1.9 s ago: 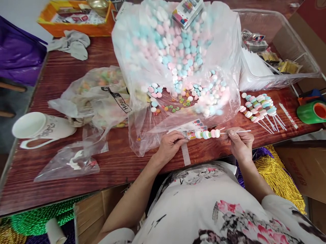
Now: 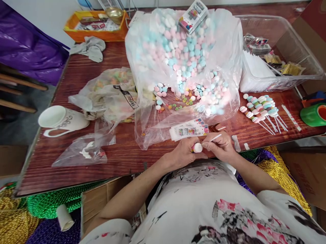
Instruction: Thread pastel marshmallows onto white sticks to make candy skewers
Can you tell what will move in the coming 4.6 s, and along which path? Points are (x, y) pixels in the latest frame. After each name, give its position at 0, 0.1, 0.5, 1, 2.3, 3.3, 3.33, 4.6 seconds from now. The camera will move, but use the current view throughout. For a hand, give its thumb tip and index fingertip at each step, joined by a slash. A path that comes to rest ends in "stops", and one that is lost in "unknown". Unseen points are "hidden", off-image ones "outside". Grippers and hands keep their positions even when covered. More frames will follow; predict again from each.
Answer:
marshmallow skewer with blue tip: (198, 148) (197, 149) (198, 140) (193, 143) (188, 144) (188, 141) (188, 140) (182, 165)
clear printed candy wrapper: (194, 150) (194, 150) (193, 144) (190, 145) (187, 146) (188, 141) (188, 140) (182, 165)
left hand: (208, 156)/(201, 151) (208, 155)/(203, 150) (199, 152)/(197, 145) (201, 148)/(196, 144) (196, 147)/(189, 146) (190, 134)/(191, 137) (190, 133)/(190, 136) (198, 155)/(192, 163)
right hand: (202, 146)/(202, 151) (199, 147)/(199, 151) (209, 130)/(209, 135) (198, 134)/(201, 140) (199, 135)/(203, 140) (197, 134)/(193, 129) (198, 135)/(193, 126) (199, 150)/(198, 153)

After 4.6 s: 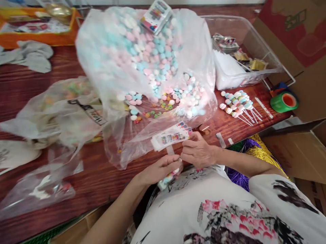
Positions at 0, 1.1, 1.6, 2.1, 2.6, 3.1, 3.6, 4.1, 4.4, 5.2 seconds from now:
marshmallow skewer with blue tip: (169, 178) (185, 139) (187, 145) (181, 146) (172, 142) (180, 148) (175, 150) (182, 149) (176, 160) (182, 147)
clear printed candy wrapper: (169, 178) (182, 140) (186, 145) (179, 147) (171, 144) (179, 149) (179, 149) (180, 150) (175, 163) (180, 147)
gold twist tie: hidden hidden hidden hidden hidden (201, 140) (177, 147) (178, 146) (184, 147) (181, 147)
left hand: (184, 164)/(180, 173) (183, 143)/(184, 148) (183, 150)/(186, 150) (176, 152)/(179, 152) (173, 146)/(176, 148) (179, 152)/(183, 152) (179, 152)/(180, 158) (182, 154)/(182, 161) (184, 148)/(183, 156) (181, 151)/(181, 158)
right hand: (186, 156)/(185, 160) (199, 134)/(199, 131) (206, 130)/(205, 129) (197, 130)/(195, 130) (215, 143)/(213, 140) (205, 146)/(201, 148) (183, 150)/(177, 149) (184, 156)/(186, 155) (192, 147)/(192, 150) (187, 151)/(187, 150)

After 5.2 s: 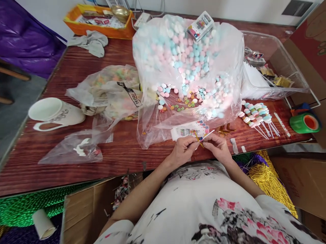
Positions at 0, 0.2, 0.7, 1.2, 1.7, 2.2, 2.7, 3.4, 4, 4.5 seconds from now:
marshmallow skewer with blue tip: (200, 140) (198, 140) (200, 145) (204, 133) (201, 136) (186, 165) (183, 172) (186, 175) (179, 141) hidden
clear printed candy wrapper: (199, 140) (197, 141) (199, 145) (203, 133) (200, 136) (185, 165) (182, 172) (186, 180) (176, 140) hidden
gold twist tie: (199, 140) (197, 141) (201, 148) (202, 135) (199, 135) (200, 152) (195, 152) (186, 152) hidden hidden
left hand: (199, 143)/(197, 150) (197, 144)/(195, 151) (198, 148)/(198, 154) (202, 137)/(200, 145) (200, 140)/(197, 148) (199, 158)/(196, 162) (195, 177)/(194, 176) (190, 133)/(195, 123) (175, 143)/(182, 138) (125, 192)/(131, 185)
right hand: (204, 144)/(204, 144) (202, 149)/(204, 151) (206, 147)/(207, 148) (218, 138)/(217, 135) (201, 143)/(202, 143) (206, 159)/(202, 159) (201, 173)/(199, 176) (191, 144)/(195, 150) (182, 147)/(187, 147) (190, 157)/(188, 160)

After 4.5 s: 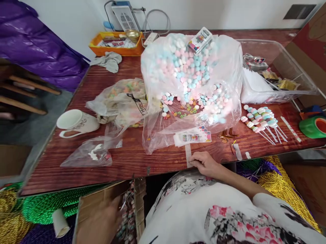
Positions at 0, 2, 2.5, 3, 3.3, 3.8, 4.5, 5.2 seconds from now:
marshmallow skewer with pink tip: hidden hidden (225, 131) (223, 135) (223, 137) (219, 137) (221, 138) (224, 139)
clear printed candy wrapper: hidden (198, 135) (198, 135) (199, 139) (198, 139) (198, 139) (197, 138) (200, 143)
left hand: (129, 196)/(135, 189) (191, 135)/(189, 138) (191, 144)/(195, 146) (195, 143)/(195, 144) (194, 140)/(194, 143) (194, 142)/(192, 144) (192, 142)/(190, 144) (197, 145)/(198, 146)

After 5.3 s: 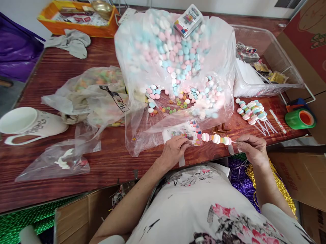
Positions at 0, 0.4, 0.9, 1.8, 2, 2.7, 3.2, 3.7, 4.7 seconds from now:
marshmallow skewer with pink tip: (217, 139) (216, 141) (212, 144) (210, 149) (210, 150) (207, 150) (204, 148) (200, 148) (192, 151)
clear printed candy wrapper: (194, 142) (193, 140) (193, 143) (193, 147) (194, 146) (194, 149) (193, 147) (191, 147) (186, 153)
left hand: (189, 144)/(190, 144) (186, 145)/(188, 144) (186, 145)/(188, 146) (187, 147)/(185, 149) (186, 147)/(186, 150) (181, 148)/(187, 152) (184, 151)/(187, 151) (193, 151)/(193, 146) (193, 163)/(196, 135)
right hand: (238, 143)/(238, 142) (237, 144)/(237, 143) (233, 146)/(232, 148) (233, 154)/(230, 155) (233, 156)/(227, 156) (235, 154)/(226, 153) (227, 152)/(223, 152) (222, 154)/(213, 154) (207, 144)/(201, 145)

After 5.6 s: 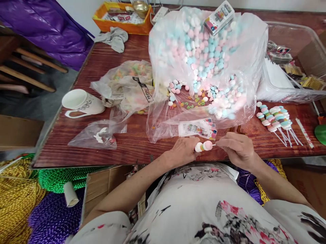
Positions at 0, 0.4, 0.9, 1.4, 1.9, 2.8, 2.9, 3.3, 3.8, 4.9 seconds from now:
marshmallow skewer with pink tip: (203, 146) (205, 149) (206, 148) (206, 151) (201, 151) (199, 146) (198, 147) (197, 151) (200, 149) (194, 151)
clear printed candy wrapper: (196, 148) (194, 153) (197, 150) (195, 151) (193, 153) (195, 149) (194, 149) (191, 153) (195, 150) (189, 153)
left hand: (198, 152)/(196, 150) (203, 169)/(205, 153) (203, 156)/(209, 137) (205, 156)/(214, 136) (200, 168)/(195, 160) (200, 153)/(200, 146) (200, 156)/(200, 145) (195, 167)/(193, 160) (201, 163)/(195, 156) (195, 161)/(189, 157)
right hand: (223, 147)/(215, 146) (227, 143)/(219, 146) (225, 145)/(220, 144) (218, 148)/(210, 146) (220, 146)/(212, 145) (210, 143)/(201, 141) (210, 143)/(201, 141) (220, 146)/(209, 146) (215, 143)/(206, 136) (211, 145)/(216, 147)

